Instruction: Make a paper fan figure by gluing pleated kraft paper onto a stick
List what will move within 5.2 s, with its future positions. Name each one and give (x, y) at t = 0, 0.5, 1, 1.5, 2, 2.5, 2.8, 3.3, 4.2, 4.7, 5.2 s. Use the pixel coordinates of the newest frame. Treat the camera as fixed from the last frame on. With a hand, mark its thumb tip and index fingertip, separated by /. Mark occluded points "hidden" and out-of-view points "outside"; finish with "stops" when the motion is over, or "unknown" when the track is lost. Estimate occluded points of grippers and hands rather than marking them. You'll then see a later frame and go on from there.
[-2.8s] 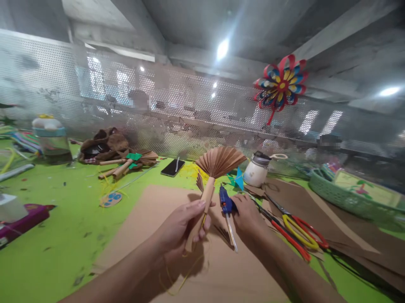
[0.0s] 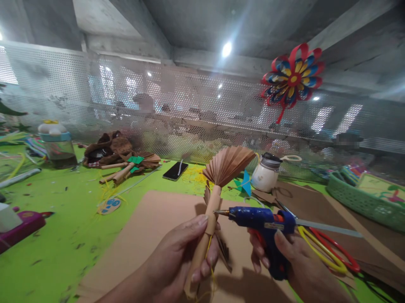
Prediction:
pleated kraft paper fan on a stick: (215, 200) (214, 200) (215, 200) (215, 200) (216, 200) (216, 200) (214, 199) (215, 199) (216, 200) (213, 197) (202, 187)
blue hot glue gun: (266, 225) (264, 225) (264, 227) (264, 225) (265, 225) (266, 224) (266, 226) (267, 226) (266, 230) (274, 229) (270, 211)
left hand: (207, 220)/(217, 231) (207, 219)/(215, 232) (207, 220)/(215, 237) (207, 219)/(217, 231) (208, 221)/(217, 233) (208, 221)/(218, 235) (207, 220)/(216, 233) (207, 219)/(215, 233) (208, 221)/(217, 234) (205, 218)/(216, 231) (196, 208)/(206, 216)
right hand: (271, 231)/(255, 240) (271, 231)/(255, 238) (269, 232)/(254, 241) (269, 230)/(254, 239) (271, 229)/(255, 241) (271, 228)/(257, 242) (270, 231)/(258, 247) (272, 232)/(259, 247) (270, 240)/(253, 251) (278, 236)/(260, 244) (260, 215)/(258, 221)

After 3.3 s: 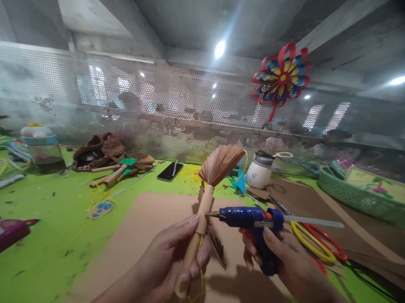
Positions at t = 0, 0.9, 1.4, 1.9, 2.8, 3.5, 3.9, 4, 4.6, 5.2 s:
pleated kraft paper fan on a stick: (207, 199) (209, 199) (206, 197) (194, 187) (195, 188) (196, 190) (198, 192) (198, 192) (200, 201) (199, 200)
blue hot glue gun: (255, 222) (254, 226) (261, 225) (261, 208) (229, 209) (228, 215) stops
small pleated kraft paper wing: (218, 248) (218, 248) (218, 248) (218, 248) (218, 248) (218, 248) (214, 256) (217, 247) (214, 238) (209, 243)
left hand: (200, 218)/(208, 232) (201, 221)/(209, 233) (197, 217)/(209, 230) (189, 208)/(198, 215) (190, 208)/(198, 212) (191, 207)/(199, 212) (193, 209)/(200, 213) (194, 209)/(200, 214) (209, 228)/(204, 229) (210, 228)/(202, 234)
right hand: (262, 228)/(251, 244) (261, 236)/(245, 247) (268, 231)/(252, 241) (253, 212)/(251, 218) (243, 211)/(232, 204) (226, 248)/(226, 255) (222, 249)/(225, 257) (222, 243)/(227, 249) (216, 232)/(221, 241) (209, 246)/(213, 256)

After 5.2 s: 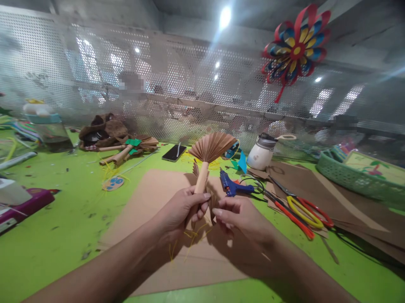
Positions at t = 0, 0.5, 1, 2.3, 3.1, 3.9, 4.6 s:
pleated kraft paper fan on a stick: (203, 173) (206, 173) (218, 180) stops
small pleated kraft paper wing: (213, 206) (230, 184) (237, 178) stops
left hand: (214, 197)/(206, 201) (205, 189)/(204, 196) (210, 192)/(219, 201) (215, 195)/(222, 206) stops
right hand: (213, 209)/(216, 217) (228, 192)/(226, 196) (231, 189)/(229, 195) (231, 189)/(230, 191) (231, 189)/(230, 191) (230, 190)/(227, 195) (230, 190)/(226, 194)

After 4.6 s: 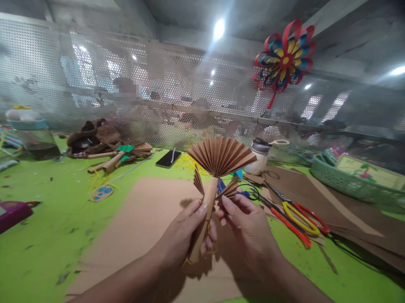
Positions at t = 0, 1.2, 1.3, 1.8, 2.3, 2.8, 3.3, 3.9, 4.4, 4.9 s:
pleated kraft paper fan on a stick: (212, 189) (215, 189) (215, 189) (214, 189) (207, 186) (210, 187) (206, 184) (206, 185) (209, 188) (203, 184)
small pleated kraft paper wing: (230, 189) (231, 188) (231, 188) (231, 188) (221, 185) (222, 187) (218, 183) (220, 184) (223, 188) (217, 181)
left hand: (209, 204)/(215, 216) (211, 207)/(218, 211) (211, 207)/(218, 212) (209, 206)/(218, 218) (206, 203)/(210, 213) (207, 204)/(207, 215) (205, 203)/(209, 213) (207, 204)/(211, 210) (210, 205)/(214, 213) (205, 200)/(207, 209)
right hand: (224, 200)/(220, 203) (225, 198)/(224, 204) (225, 198)/(223, 204) (224, 198)/(223, 204) (223, 197)/(219, 205) (237, 186)/(230, 194) (215, 214)/(207, 204) (213, 220)/(203, 211) (213, 222)/(205, 220) (219, 216)/(211, 207)

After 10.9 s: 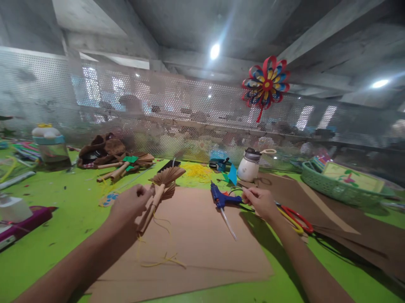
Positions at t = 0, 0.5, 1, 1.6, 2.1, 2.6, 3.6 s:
left hand: (155, 191)/(148, 201) (221, 240)/(221, 248) (207, 232)/(203, 246) (211, 255)/(204, 257) (202, 246)/(210, 247) (194, 210)/(202, 213) (204, 220)/(205, 229)
right hand: (243, 189)/(242, 199) (246, 188)/(245, 196) (247, 189)/(246, 192) (226, 181)/(227, 185) (237, 182)/(236, 184) (252, 181)/(251, 180) (248, 184)/(247, 186)

